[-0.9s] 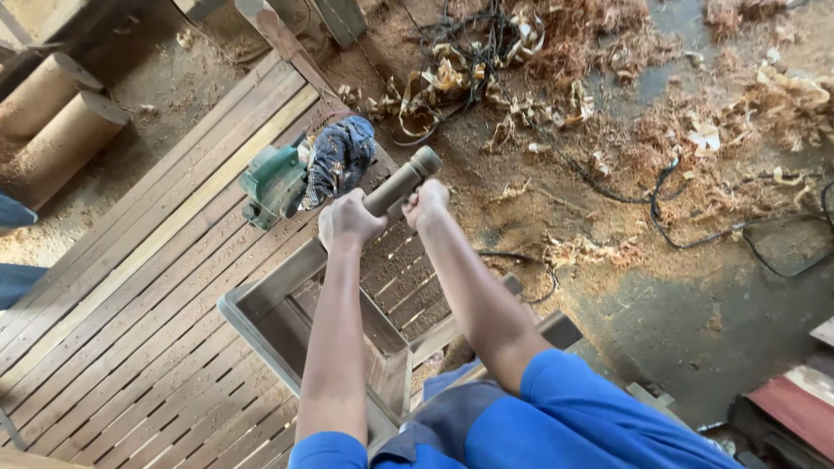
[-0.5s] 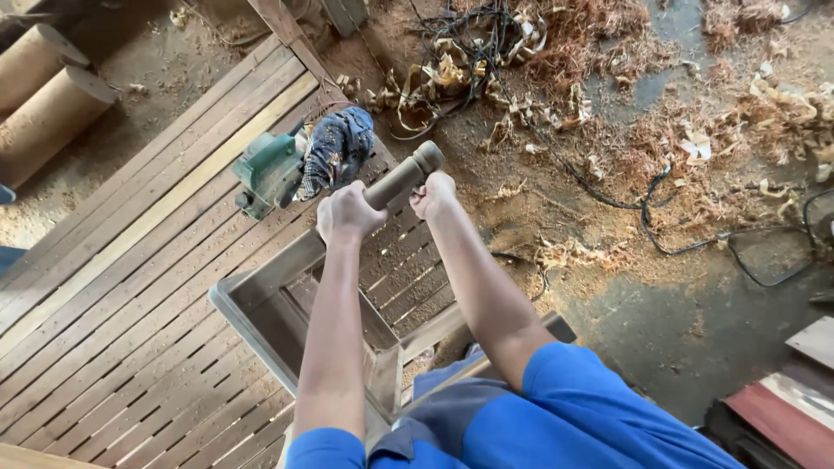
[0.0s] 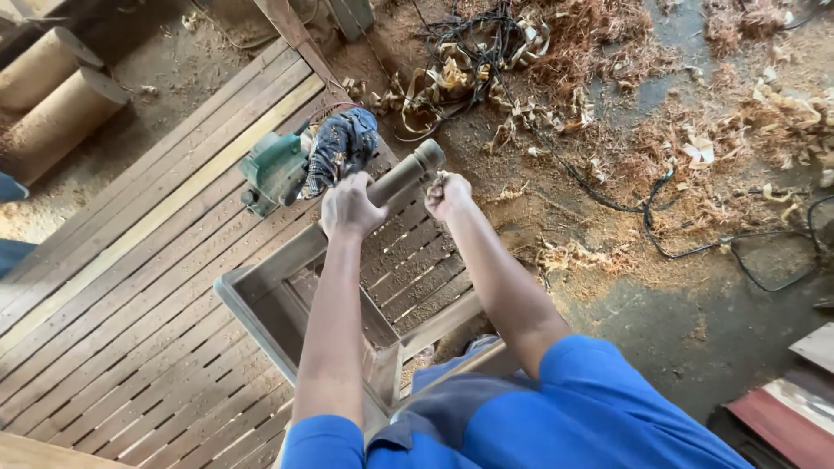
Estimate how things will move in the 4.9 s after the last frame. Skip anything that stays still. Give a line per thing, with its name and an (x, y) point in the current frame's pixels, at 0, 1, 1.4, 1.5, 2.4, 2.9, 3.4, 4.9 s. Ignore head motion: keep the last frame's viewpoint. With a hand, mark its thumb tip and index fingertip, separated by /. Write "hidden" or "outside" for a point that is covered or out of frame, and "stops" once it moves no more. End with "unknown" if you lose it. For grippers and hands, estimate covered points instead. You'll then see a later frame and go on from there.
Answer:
small piece of brown sandpaper: (433, 182) (414, 284) (428, 299) (432, 301) (438, 277) (424, 167) (426, 169) hidden
left hand: (386, 203)/(369, 186) (400, 278)/(408, 279) (415, 285)/(426, 291) (420, 294)/(423, 287) (444, 276)/(445, 261) (390, 197)/(379, 175) (375, 192)/(375, 191) (376, 189)/(376, 185)
right hand: (444, 177)/(442, 179) (428, 295)/(425, 275) (430, 299)/(434, 295) (435, 301)/(438, 295) (437, 272)/(436, 255) (418, 165)/(429, 160) (416, 166)/(422, 164) (399, 142)/(402, 138)

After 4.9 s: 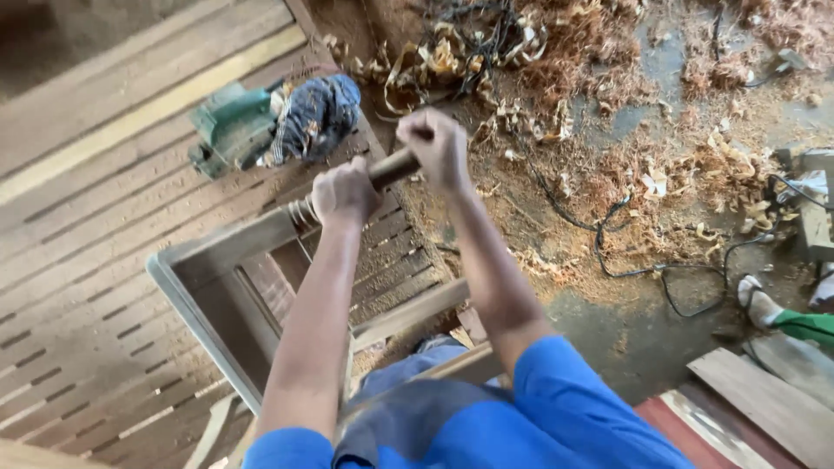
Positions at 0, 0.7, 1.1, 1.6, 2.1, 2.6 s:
small piece of brown sandpaper: hidden hidden hidden hidden (442, 250) (416, 300)
left hand: (360, 180)/(360, 175) (361, 178)/(362, 176) (361, 178)/(361, 175) (360, 181)/(359, 178) (391, 217)/(385, 204) (400, 306)/(397, 297)
right hand: (395, 133)/(399, 129) (400, 141)/(399, 146) (398, 139)/(395, 139) (392, 128)/(390, 132) (459, 219)/(467, 214) (426, 279)/(424, 274)

